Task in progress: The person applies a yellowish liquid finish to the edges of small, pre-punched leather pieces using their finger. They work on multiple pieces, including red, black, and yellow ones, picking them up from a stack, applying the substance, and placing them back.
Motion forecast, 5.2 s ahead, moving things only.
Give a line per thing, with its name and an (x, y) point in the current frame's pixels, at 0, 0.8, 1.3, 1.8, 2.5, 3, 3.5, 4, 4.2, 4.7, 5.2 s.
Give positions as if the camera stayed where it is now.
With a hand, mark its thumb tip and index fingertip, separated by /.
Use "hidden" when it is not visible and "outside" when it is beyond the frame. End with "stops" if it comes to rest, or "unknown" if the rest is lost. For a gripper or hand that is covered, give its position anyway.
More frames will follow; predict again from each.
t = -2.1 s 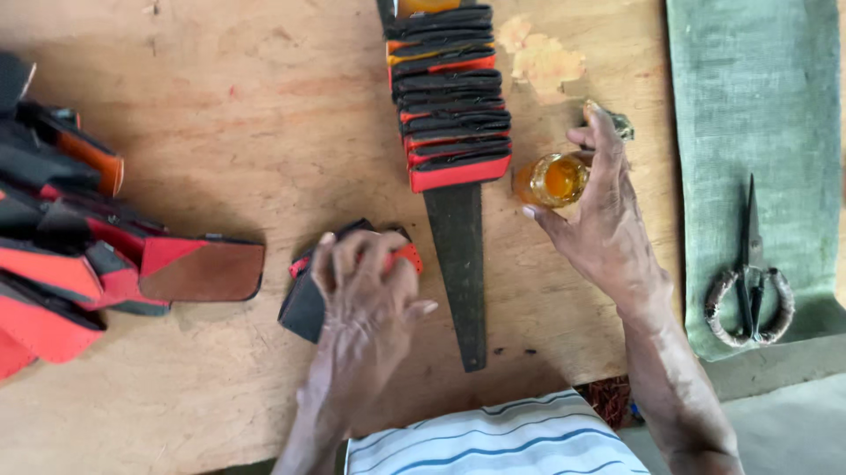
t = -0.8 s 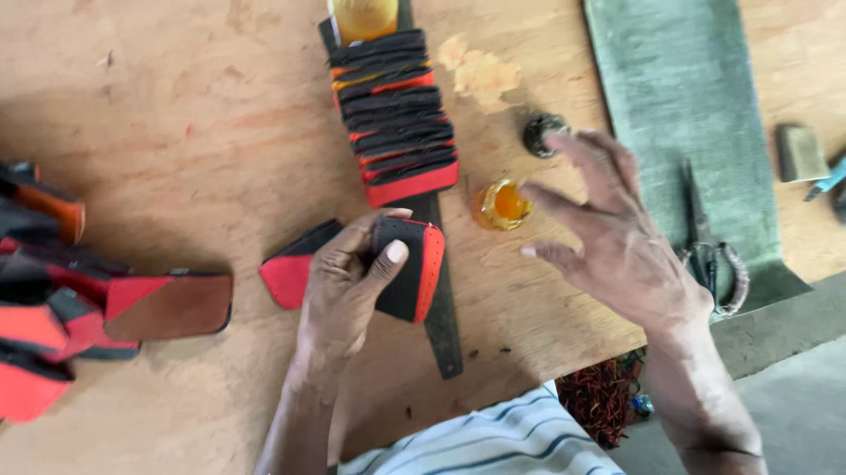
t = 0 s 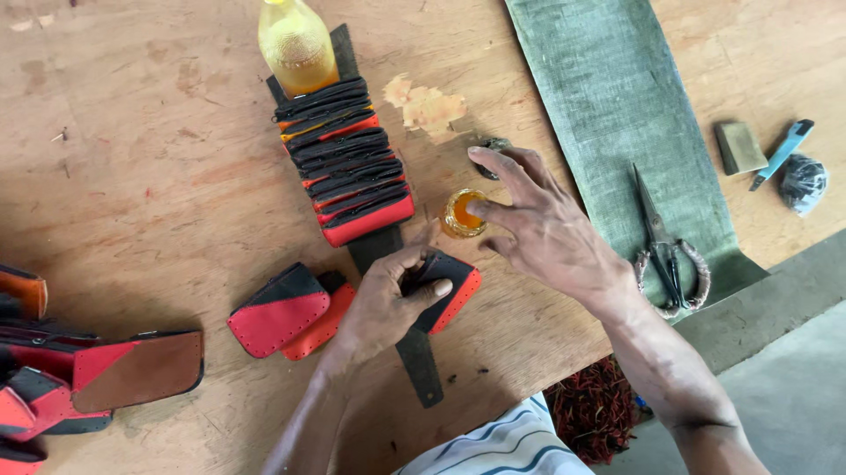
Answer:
black and red-orange leather pouch: (446, 292) (440, 307) (415, 318) (414, 315) (400, 299) (397, 290) (387, 293) (385, 317) (399, 340) (393, 301) (401, 286)
left hand: (452, 289)/(450, 265) (445, 307)/(448, 292) (413, 328)/(421, 306) (408, 324)/(429, 297) (394, 292)/(405, 279) (386, 266)/(404, 257) (376, 275)/(386, 251) (384, 320)/(394, 296) (393, 349)/(401, 321) (386, 284)/(397, 271) (404, 287)/(401, 233)
right hand: (484, 255)/(466, 214) (513, 258)/(499, 235) (483, 381)/(437, 260) (478, 385)/(424, 277) (459, 361)/(425, 291) (450, 292)/(421, 278) (445, 300)/(410, 298) (441, 338)/(402, 330) (433, 299)/(393, 278) (451, 308)/(412, 286) (503, 262)/(486, 216)

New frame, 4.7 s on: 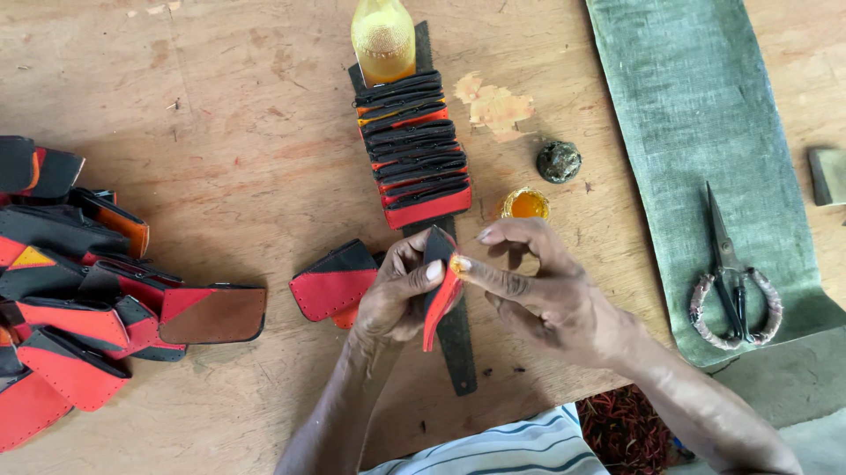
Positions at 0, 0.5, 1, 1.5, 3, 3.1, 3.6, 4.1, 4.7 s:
black and red-orange leather pouch: (442, 285) (450, 272) (459, 275) (456, 260) (445, 240) (444, 246) (442, 253) (454, 260) (455, 327)
left hand: (436, 267)/(448, 258) (454, 273)/(456, 222) (458, 274)/(449, 239) (449, 264)/(454, 228) (443, 264)/(437, 201) (443, 270)/(438, 209) (438, 276)/(432, 224) (447, 272)/(445, 237) (448, 343)/(453, 321)
right hand: (497, 300)/(463, 270) (556, 261)/(544, 213) (539, 246)/(523, 214) (591, 256)/(634, 200) (511, 288)/(476, 274) (512, 271)/(484, 242) (492, 294)/(469, 236) (525, 317)/(530, 277) (493, 288)/(485, 261)

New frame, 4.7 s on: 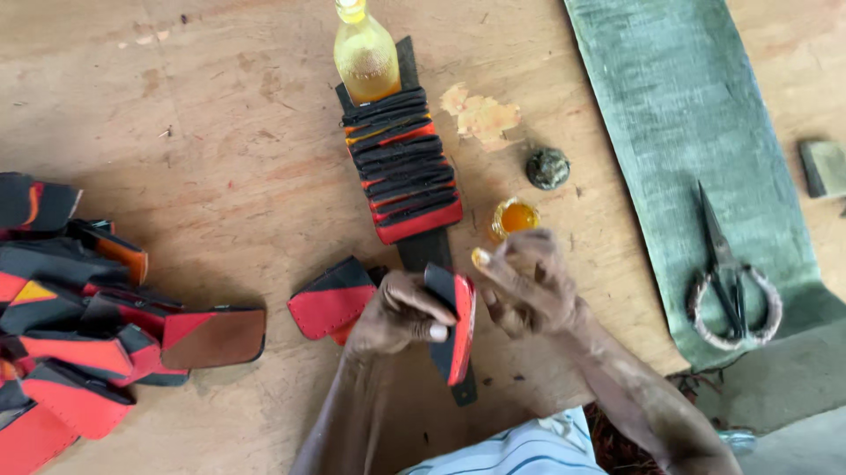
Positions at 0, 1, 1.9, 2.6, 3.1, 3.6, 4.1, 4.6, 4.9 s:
black and red-orange leather pouch: (452, 323) (454, 314) (470, 324) (467, 331) (466, 327) (463, 306) (468, 301) (479, 334) (475, 330)
small glass jar of amber liquid: (514, 220) (514, 220) (514, 220) (514, 220) (514, 220) (531, 228) (543, 267) (552, 268) (552, 268)
left hand: (445, 340)/(450, 318) (455, 326)/(455, 309) (461, 334)/(464, 319) (457, 346)/(461, 328) (460, 343)/(464, 320) (459, 324)/(459, 295) (467, 314)/(443, 275) (482, 349)/(481, 298) (477, 340)/(472, 293)
right hand: (487, 283)/(478, 255) (507, 300)/(497, 282) (534, 249)/(530, 224) (533, 263)/(542, 225) (506, 252)/(572, 163) (516, 253)/(554, 160) (529, 304)/(558, 208) (582, 331)/(567, 277) (579, 313)/(560, 284)

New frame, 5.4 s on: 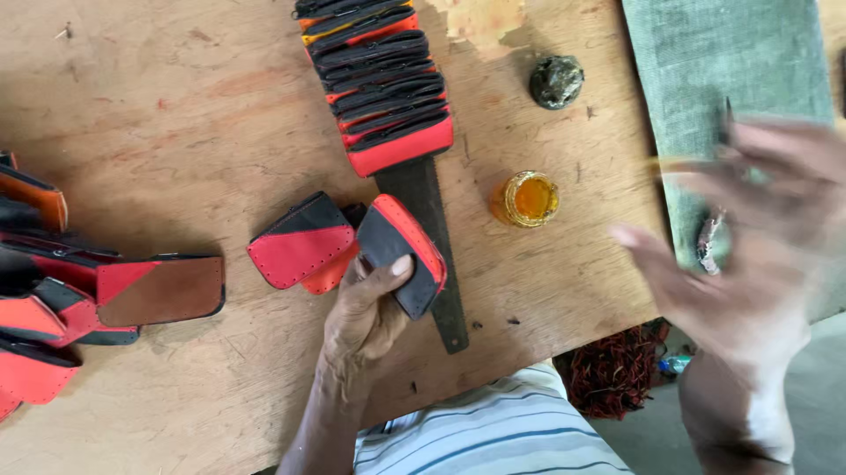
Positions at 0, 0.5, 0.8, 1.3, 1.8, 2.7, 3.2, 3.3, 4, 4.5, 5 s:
black and red-orange leather pouch: (402, 255) (401, 258) (402, 256) (394, 252) (407, 255) (416, 237) (417, 233) (419, 233) (413, 231) (418, 233) (436, 248)
left hand: (402, 263)/(402, 229) (408, 263)/(412, 240) (407, 260)/(407, 235) (402, 254)/(396, 229) (414, 256)/(413, 235) (418, 241)/(416, 219) (419, 235)/(420, 218) (422, 236)/(421, 217) (415, 232)/(413, 210) (422, 242)/(421, 218) (431, 269)/(434, 222)
right hand: (616, 239)/(660, 195) (482, 378)/(456, 256) (468, 343)/(456, 277) (506, 293)/(466, 274) (506, 291)/(470, 260) (551, 243)/(535, 197) (636, 278)/(693, 224) (558, 339)/(579, 262) (528, 296)/(486, 273) (510, 294)/(456, 291) (568, 254)/(548, 220)

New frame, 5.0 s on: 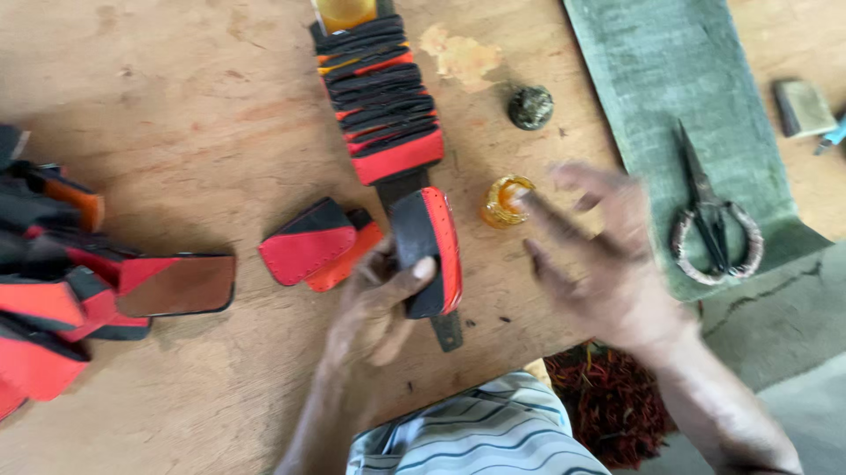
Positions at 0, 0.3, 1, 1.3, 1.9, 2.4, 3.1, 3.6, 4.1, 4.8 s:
black and red-orange leather pouch: (427, 252) (416, 264) (438, 262) (432, 265) (426, 276) (417, 302) (398, 300) (402, 303) (404, 302) (395, 286)
left hand: (423, 267)/(425, 233) (411, 265)/(417, 233) (439, 261)/(444, 235) (433, 262)/(437, 237) (431, 278)/(444, 252) (421, 303)/(437, 267) (401, 306)/(421, 270) (404, 310)/(430, 274) (406, 310)/(429, 270) (400, 292)/(406, 258)
right hand: (535, 249)/(511, 214) (550, 256)/(534, 213) (523, 235)/(521, 204) (518, 229)/(519, 191) (566, 279)/(547, 262) (472, 346)/(403, 316) (474, 264)/(439, 242) (490, 268)/(448, 253) (489, 266)/(442, 252) (494, 279)/(455, 257)

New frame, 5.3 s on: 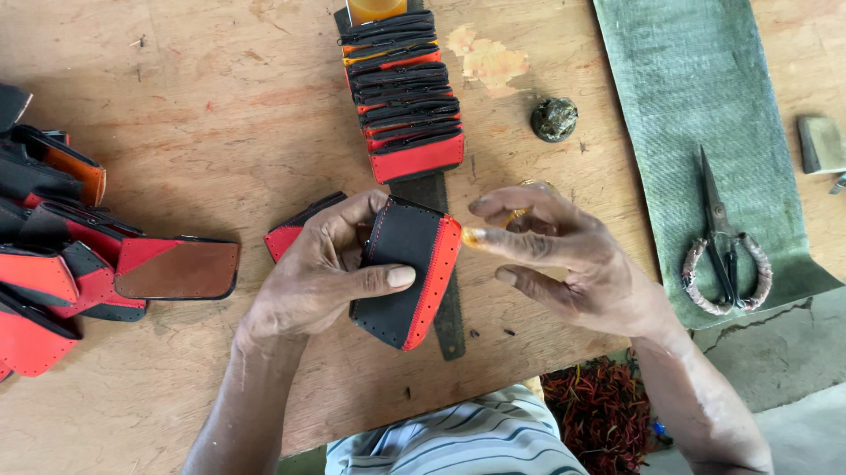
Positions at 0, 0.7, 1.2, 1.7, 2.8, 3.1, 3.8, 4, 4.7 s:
black and red-orange leather pouch: (407, 272) (395, 260) (394, 255) (379, 236) (374, 218) (375, 215) (457, 226) (458, 231) (447, 273)
left hand: (409, 278)/(409, 222) (400, 261)/(394, 208) (401, 256)/(390, 208) (379, 235)/(354, 199) (377, 217)/(355, 180) (373, 216)/(355, 177) (415, 238)/(443, 202) (427, 263)/(446, 205) (447, 280)/(458, 245)
right hand: (496, 286)/(473, 245) (505, 314)/(460, 293) (482, 296)/(434, 252) (488, 315)/(451, 303) (490, 281)/(440, 256) (480, 297)/(431, 286) (557, 251)/(544, 210) (561, 252)/(545, 210) (553, 311)/(558, 245)

